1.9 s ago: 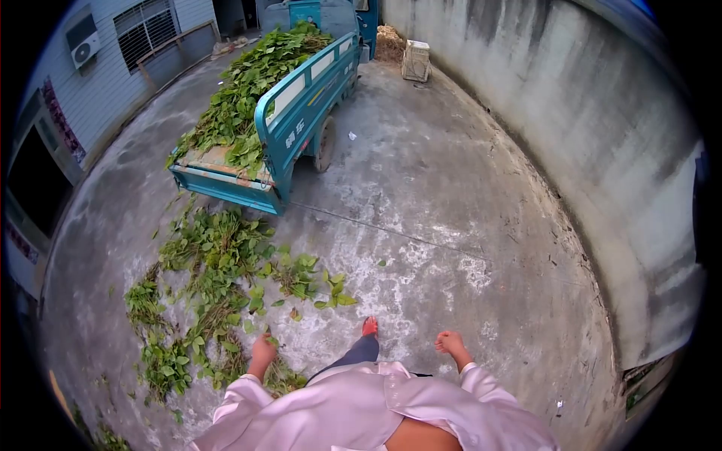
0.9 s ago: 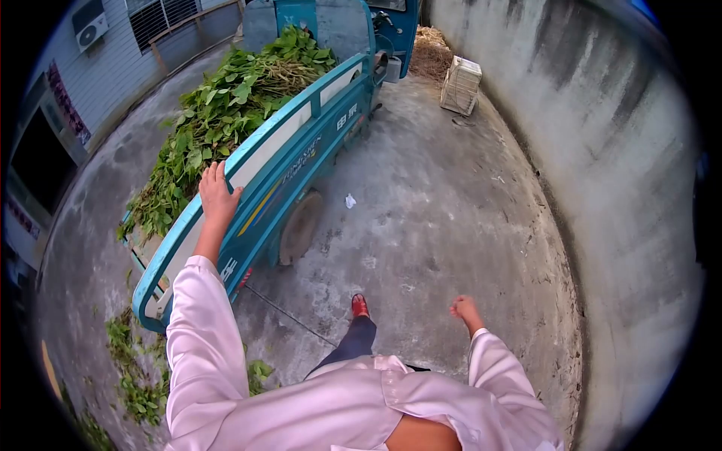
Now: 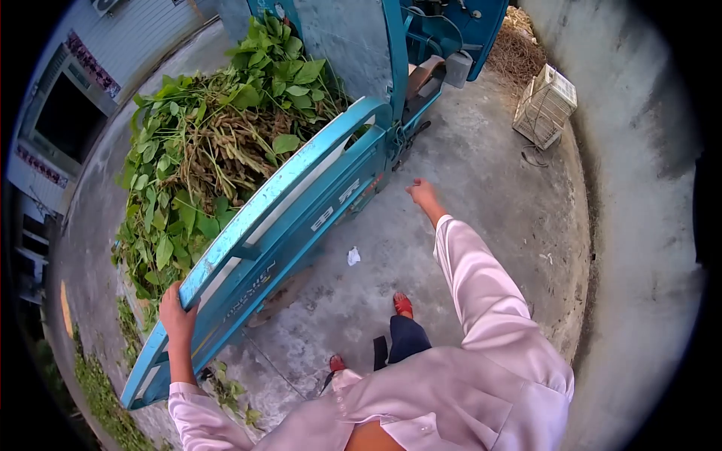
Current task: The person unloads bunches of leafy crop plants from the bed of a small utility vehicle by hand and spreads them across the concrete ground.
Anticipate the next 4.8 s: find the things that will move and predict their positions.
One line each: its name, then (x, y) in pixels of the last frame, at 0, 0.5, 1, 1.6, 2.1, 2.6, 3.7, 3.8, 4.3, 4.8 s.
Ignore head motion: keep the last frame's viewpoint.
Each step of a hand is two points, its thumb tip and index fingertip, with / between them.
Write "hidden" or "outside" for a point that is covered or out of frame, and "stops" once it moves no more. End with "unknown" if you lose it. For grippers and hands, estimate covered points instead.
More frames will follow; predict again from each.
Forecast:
teal cargo bed side panel: (276, 231) (289, 221) (287, 221) (283, 296) (313, 366) (307, 341) (223, 368) stops
teal metal latch handle: (399, 144) (397, 147) (408, 149) (424, 106) (424, 106) (424, 106) (424, 106) (424, 106) hidden hidden
left hand: (196, 302)/(180, 284) (198, 299)/(187, 275) (199, 304)/(183, 287) (236, 364)/(224, 351) (329, 416)/(325, 403) outside (260, 408)/(250, 406) (218, 378)/(210, 377) (153, 138)/(134, 160) (197, 141)/(172, 156)
right hand: (407, 189)/(415, 181) (391, 153)/(394, 148) (418, 157)/(421, 154) (396, 272)/(387, 265) (392, 323)/(388, 320) (395, 317)/(393, 319) (340, 151)/(367, 128) (317, 118)/(345, 94) (264, 73)/(293, 54) (256, 92)/(264, 93)

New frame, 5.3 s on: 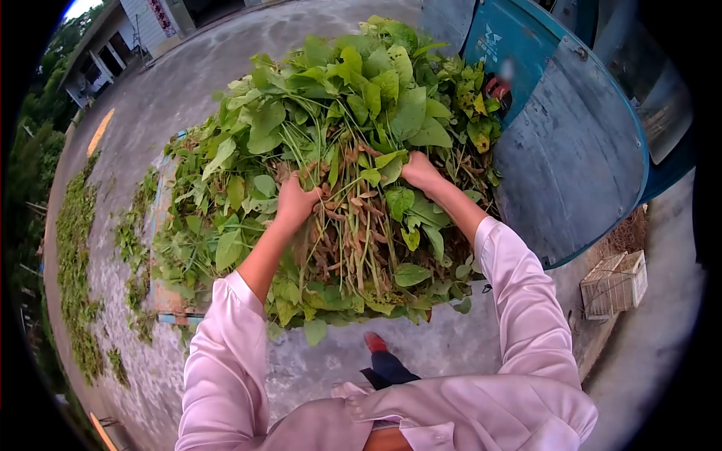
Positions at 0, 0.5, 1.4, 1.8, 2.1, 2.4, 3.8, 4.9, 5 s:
bunch of leafy soybean plants: (359, 163) (349, 169) (235, 266) (247, 246) (234, 250) (207, 266) (91, 395) hidden hidden
left hand: (321, 188)/(302, 171) (323, 192)/(300, 170) (211, 327)/(209, 305) (206, 272)/(193, 265) (189, 271)/(197, 257) (176, 294)/(182, 282) (90, 408)/(90, 409) unknown
right hand: (387, 167)/(390, 163) (382, 169)/(395, 165) (245, 304)/(250, 278) (240, 278)/(261, 246) (234, 273)/(243, 255) (215, 294)/(224, 273) (90, 392)/(93, 391) (53, 354)/(52, 352) (51, 346)/(50, 344)

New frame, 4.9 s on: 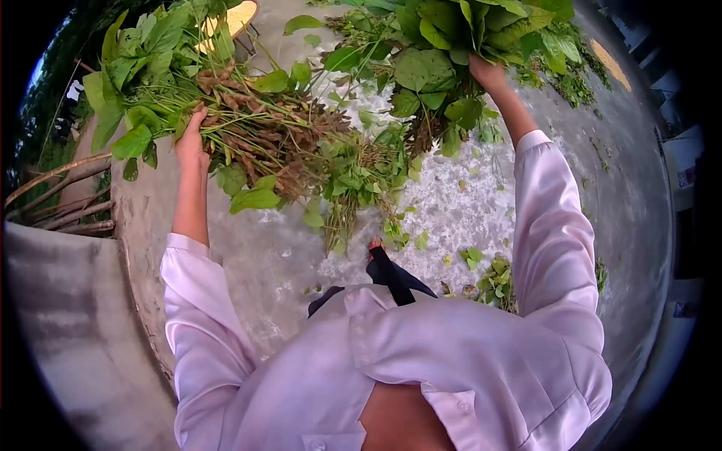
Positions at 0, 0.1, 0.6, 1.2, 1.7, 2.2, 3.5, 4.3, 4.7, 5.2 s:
bunch of leafy soybean plants: (209, 107) (210, 104) (202, 136) (207, 132) (211, 123) (250, 6) outside (365, 53) stops
bunch of leafy soybean plants: (463, 51) (476, 47) (484, 70) (453, 11) (466, 117) stops
left hand: (204, 112)/(201, 105) (198, 108)/(193, 104) (198, 147)/(193, 147) (201, 151)/(197, 151) (208, 138)/(207, 138) (241, 19)/(237, 22) outside (258, 194)/(253, 196) (325, 223)/(318, 222) (422, 306)/(419, 304)
right hand: (465, 48)/(466, 36) (484, 36)/(488, 28) (495, 52)/(499, 46) (469, 9)/(475, 10) (422, 179)/(426, 179) (399, 199)/(402, 200) (395, 203)/(396, 204) (404, 241)/(405, 241) (419, 352)/(419, 350) (412, 430)/(412, 427)

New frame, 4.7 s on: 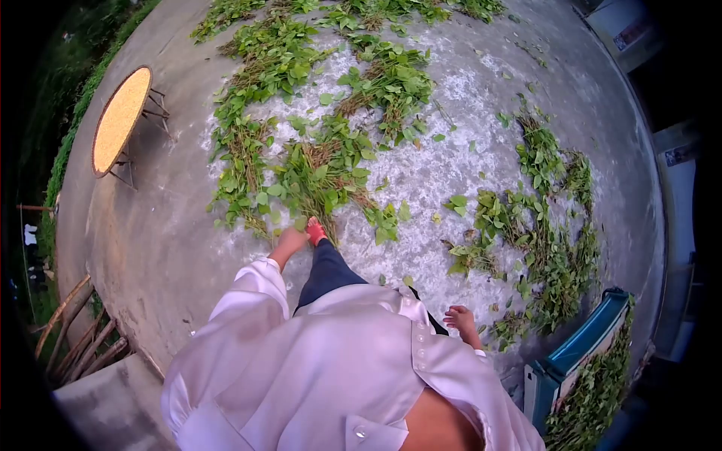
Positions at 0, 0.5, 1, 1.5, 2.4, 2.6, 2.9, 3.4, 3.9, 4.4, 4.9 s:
left hand: (306, 238)/(300, 240) (431, 268)/(428, 269) (527, 308)/(525, 308) (548, 379)/(548, 376) (583, 437)/(579, 433) (584, 441)/(580, 435) (583, 442)/(578, 435) (585, 444)/(580, 442) (583, 443)/(581, 443) (574, 443)/(574, 439) (586, 448)/(585, 437)
right hand: (451, 310)/(450, 308) (484, 382)/(482, 379) (470, 424)/(469, 422) (469, 448)/(464, 448) outside outside (574, 448)/(576, 450) (579, 444)/(579, 444) (579, 448)/(582, 446) (569, 450)/(570, 449) (573, 447)/(571, 442)

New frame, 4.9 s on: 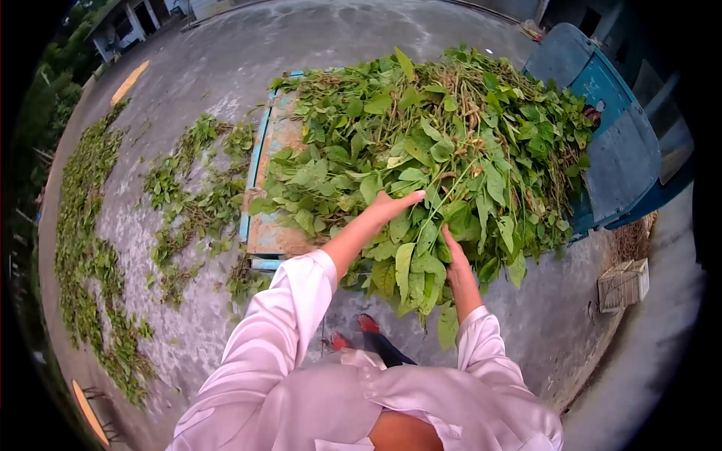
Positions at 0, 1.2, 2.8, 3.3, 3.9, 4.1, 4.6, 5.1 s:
bunch of leafy soybean plants: (440, 209) (282, 239) (139, 447) outside outside outside outside hidden
bunch of leafy soybean plants: hidden hidden hidden (114, 366) (85, 409) (104, 431) stops
left hand: (424, 197)/(397, 197) (189, 304)/(189, 297) unknown
right hand: (446, 229)/(436, 229) (174, 327)/(177, 314) (84, 392)/(84, 392) (100, 388)/(101, 387) unknown

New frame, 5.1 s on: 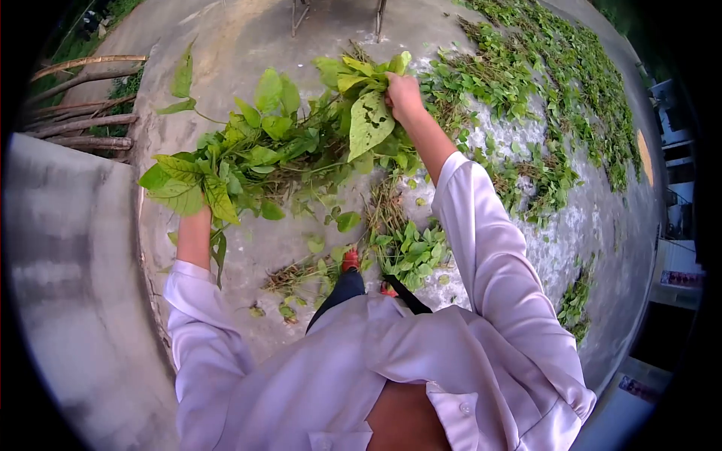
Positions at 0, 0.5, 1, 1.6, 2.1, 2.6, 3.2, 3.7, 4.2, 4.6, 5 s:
bunch of leafy soybean plants: (259, 147) (264, 211) (236, 162) (256, 106) (264, 178) (319, 227) (290, 123) (273, 261) (289, 294) (327, 309) (346, 302)
left hand: (202, 157)/(213, 152) (237, 203)/(244, 202) (205, 132)/(218, 128) (243, 99)/(246, 97) (264, 159)/(269, 161) (311, 239)/(312, 224) (270, 246)/(270, 235) (282, 272)/(282, 264) (296, 297)/(294, 289) (321, 298)/(318, 290) (328, 279)/(325, 272)
right hand: (385, 72)/(385, 80) (435, 177)/(428, 173) (495, 109)/(493, 109) (440, 170)/(439, 170) (440, 272)/(440, 277) (307, 194)/(304, 198) (310, 34)/(312, 29) (385, 83)/(377, 80) (424, 170)/(425, 168) (495, 184)/(499, 175) (491, 305)/(495, 301)

